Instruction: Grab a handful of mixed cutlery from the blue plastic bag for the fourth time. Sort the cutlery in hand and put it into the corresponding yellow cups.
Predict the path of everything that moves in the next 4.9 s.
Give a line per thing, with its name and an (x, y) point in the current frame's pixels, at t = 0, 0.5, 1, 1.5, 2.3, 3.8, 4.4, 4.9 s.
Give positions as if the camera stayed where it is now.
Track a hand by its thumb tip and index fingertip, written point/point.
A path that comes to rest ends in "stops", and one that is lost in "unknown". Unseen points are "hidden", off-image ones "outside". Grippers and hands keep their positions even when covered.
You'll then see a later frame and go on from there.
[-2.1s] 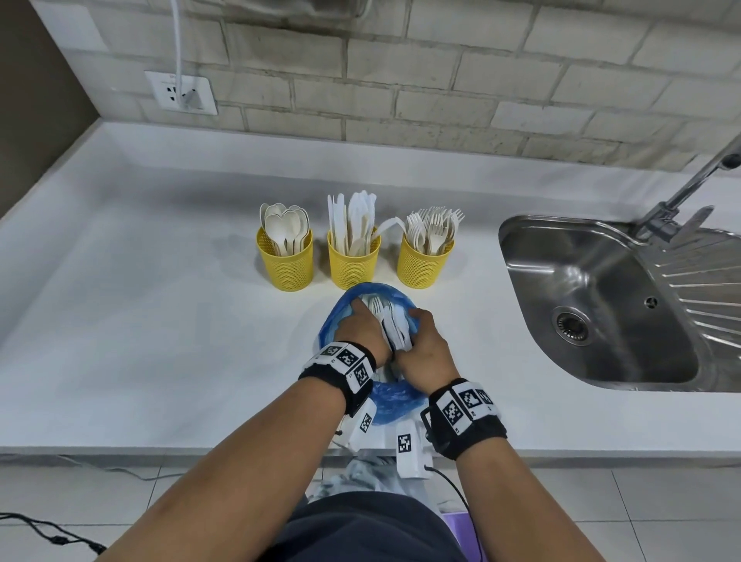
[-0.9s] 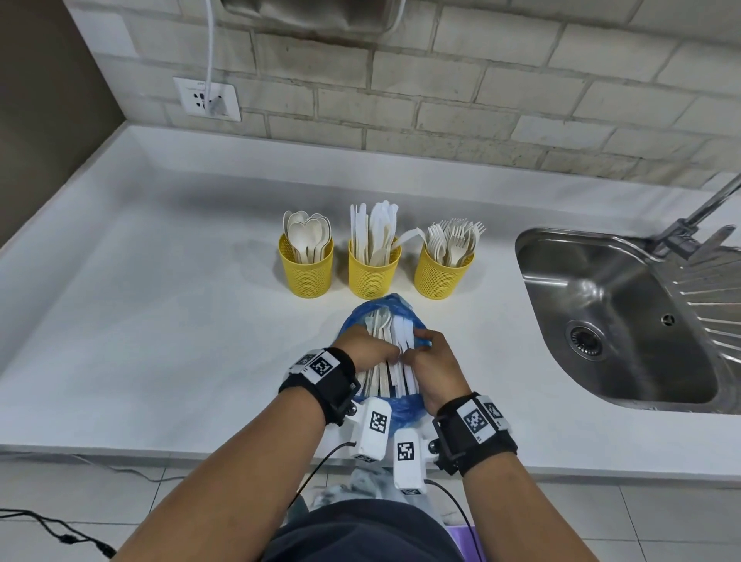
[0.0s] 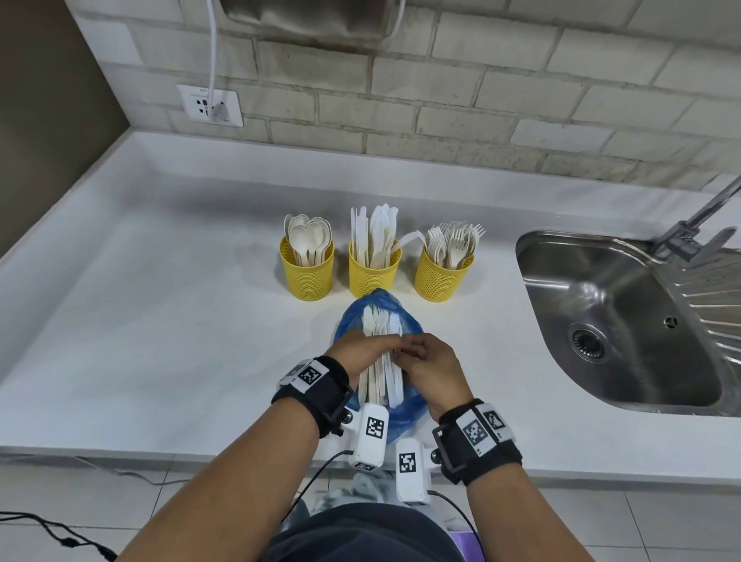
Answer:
bunch of mixed white plastic cutlery: (381, 355) (372, 346) (383, 350) (386, 347) (380, 328) (363, 256) (379, 250) (378, 251)
blue plastic bag: (380, 364) (380, 355) (391, 371) (387, 368) (403, 360) (387, 368) stops
left hand: (413, 347)/(405, 346) (389, 354)/(391, 347) (397, 373)/(399, 355) (391, 382)/(399, 354) (394, 344)/(394, 318) (403, 266)/(388, 246) (427, 299)/(404, 260) (409, 281)/(408, 274)
right hand: (397, 359)/(398, 343) (414, 347)/(397, 333) (423, 323)/(414, 311) (423, 315)/(412, 303) (464, 323)/(460, 333) (362, 332)/(374, 269) (385, 303)/(373, 297) (388, 306)/(360, 282)

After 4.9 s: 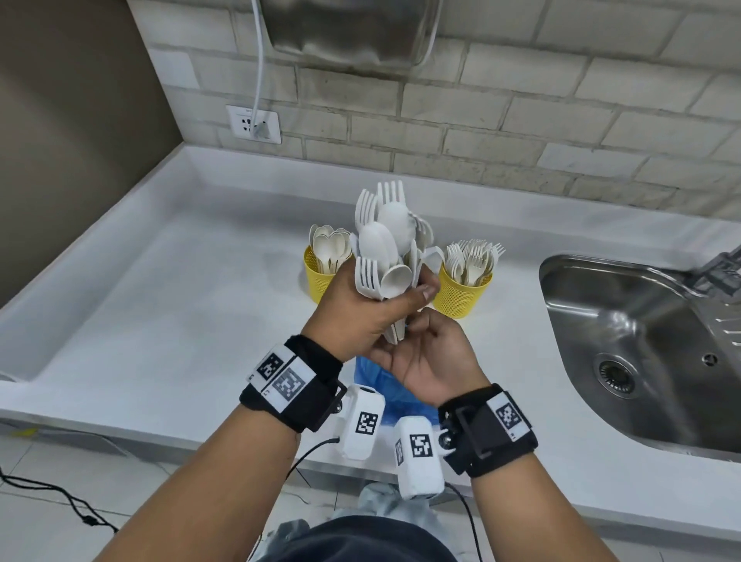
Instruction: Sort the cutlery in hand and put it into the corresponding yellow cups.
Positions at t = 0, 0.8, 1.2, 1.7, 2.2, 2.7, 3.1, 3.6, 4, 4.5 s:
bunch of mixed white plastic cutlery: (391, 261) (407, 277) (405, 269) (404, 268) (404, 267) (412, 263) (405, 254) (403, 258) (408, 261) (412, 263)
left hand: (419, 291)/(419, 284) (449, 297)/(418, 277) (428, 284)/(428, 263) unknown
right hand: (399, 315)/(373, 290) (420, 294)/(395, 282) (449, 294)/(437, 281) (492, 283)/(492, 253) (489, 276)/(486, 256) (449, 271)/(447, 258) (452, 257)/(471, 217) (446, 262)/(453, 251) (460, 256)/(465, 238) (469, 261)/(467, 256)

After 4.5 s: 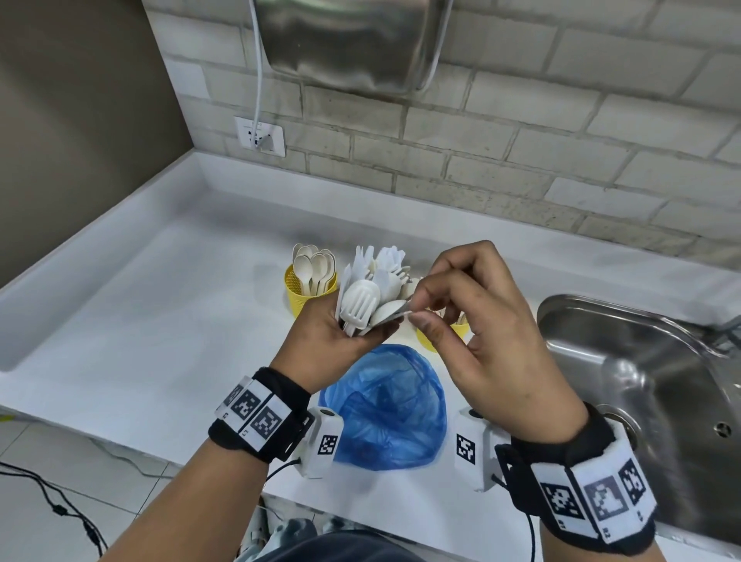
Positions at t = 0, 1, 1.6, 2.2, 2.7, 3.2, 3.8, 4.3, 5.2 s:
bunch of mixed white plastic cutlery: (373, 301) (376, 303) (379, 309) (386, 314) (396, 314) (390, 322) (400, 322) (395, 312) (396, 316)
bunch of white plastic knives: hidden (557, 261) (479, 293) (511, 274) (593, 245) (460, 284) (485, 275) (688, 281) (504, 276)
left hand: (396, 320)/(392, 298) (403, 331)/(405, 322) (411, 341)/(410, 318) (415, 346)/(415, 339) (416, 339)/(420, 329) (416, 344)/(415, 335) (422, 346)/(420, 337) (417, 334)/(423, 330) (418, 338)/(417, 331)
right hand: (420, 311)/(416, 306) (611, 227)/(619, 216) (426, 297)/(430, 295) (499, 247)/(495, 261) (563, 221)/(545, 239) (420, 293)/(425, 295) (450, 270)/(443, 292) (679, 237)/(625, 277) (462, 273)/(463, 283)

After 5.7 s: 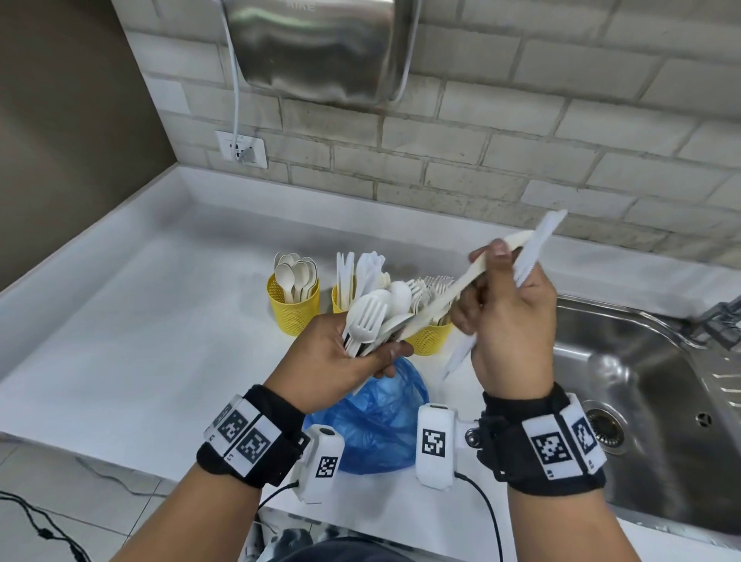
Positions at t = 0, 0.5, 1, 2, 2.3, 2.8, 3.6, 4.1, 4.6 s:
bunch of mixed white plastic cutlery: (376, 322) (384, 318) (381, 328) (383, 328) (391, 327) (397, 325) (378, 325) (397, 346) (397, 341)
bunch of white plastic knives: (515, 276) (606, 269) (458, 284) (433, 299) (479, 276) (521, 277) (559, 321) (461, 290) (503, 274)
left hand: (399, 343)/(404, 343) (402, 344)/(400, 343) (378, 350)/(384, 337) (368, 343)/(372, 330) (372, 346)/(376, 333) (374, 348)/(376, 330) (380, 344)/(392, 319) (373, 354)/(402, 320) (374, 350)/(397, 315)
right hand: (496, 244)/(474, 266) (592, 228)/(565, 247) (412, 299)/(404, 296) (419, 310)/(395, 303) (442, 298)/(425, 298) (452, 268)/(496, 239) (597, 277)/(578, 290) (410, 318)/(424, 323) (469, 280)/(476, 290)

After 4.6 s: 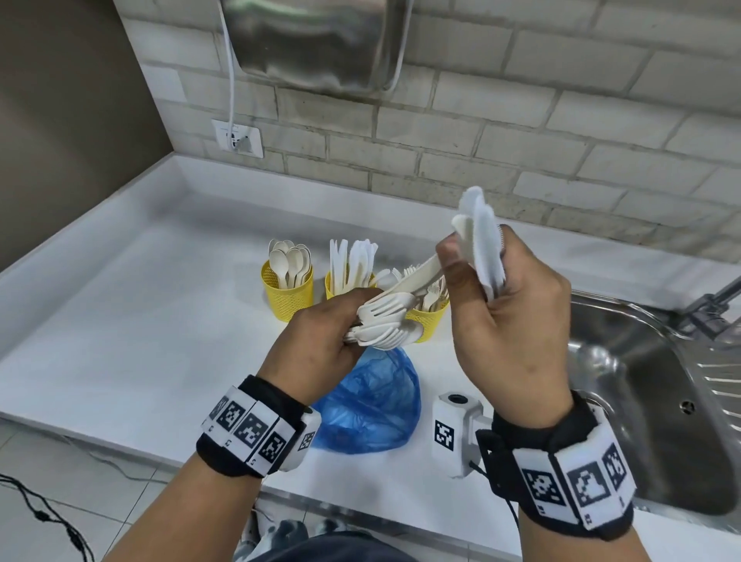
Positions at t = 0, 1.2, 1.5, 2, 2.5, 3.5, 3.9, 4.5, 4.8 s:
bunch of mixed white plastic cutlery: (386, 321) (357, 299) (370, 303) (382, 306) (388, 301) (377, 300) (381, 300) (389, 301) (394, 306)
bunch of white plastic knives: (483, 249) (580, 279) (510, 244) (510, 248) (554, 253) (464, 255) (447, 258) (541, 252) (514, 268)
left hand: (363, 330)/(386, 296) (381, 315)/(400, 305) (394, 322)/(408, 313) (402, 325)/(413, 324) (406, 324)/(416, 329) (359, 332)/(382, 313) (364, 328)/(376, 314) (374, 327)/(382, 316) (377, 332)/(384, 326)
right hand: (451, 256)/(457, 265) (586, 239)/(564, 252) (452, 242)/(453, 255) (464, 246)/(467, 275) (518, 228)/(503, 250) (417, 276)/(421, 271) (414, 275)/(422, 284) (495, 241)/(497, 259) (461, 255)/(479, 287)

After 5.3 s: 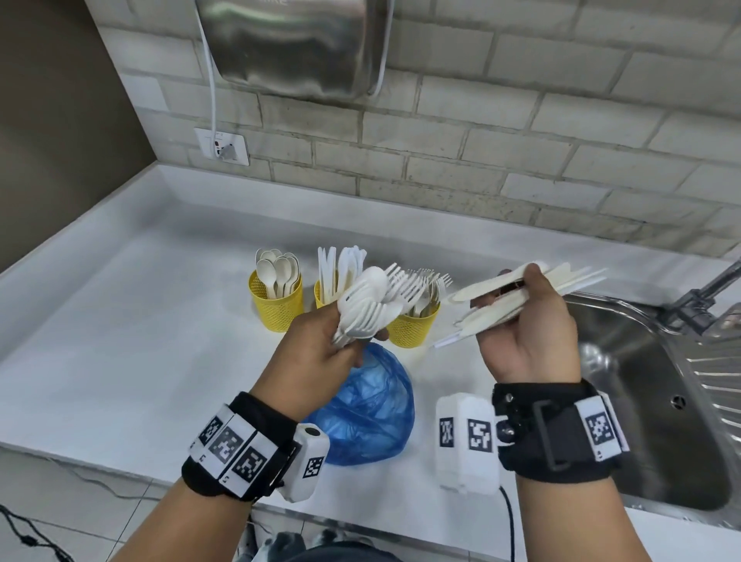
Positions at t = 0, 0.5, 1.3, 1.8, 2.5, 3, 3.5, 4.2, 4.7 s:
bunch of mixed white plastic cutlery: (370, 305) (340, 298) (326, 340) (331, 341) (330, 343) (282, 308) (244, 313) (233, 308) (226, 295)
bunch of white plastic knives: (521, 299) (511, 295) (414, 293) (400, 304) (397, 306) (400, 269) (365, 268) (334, 260) hidden
left hand: (364, 333)/(382, 337) (376, 309)/(369, 321) (356, 324)/(362, 338) (359, 316)/(376, 329) (354, 322)/(377, 325) (311, 296)/(326, 302) (271, 302)/(279, 314) (261, 299)/(270, 308) (249, 285)/(265, 298)
right hand: (522, 266)/(520, 270) (503, 249)/(502, 264) (378, 271)/(385, 305) (357, 293)/(363, 322) (353, 296)/(358, 327) (371, 257)/(365, 275) (343, 256)/(351, 279) (321, 259)/(340, 239) (311, 264)/(331, 239)

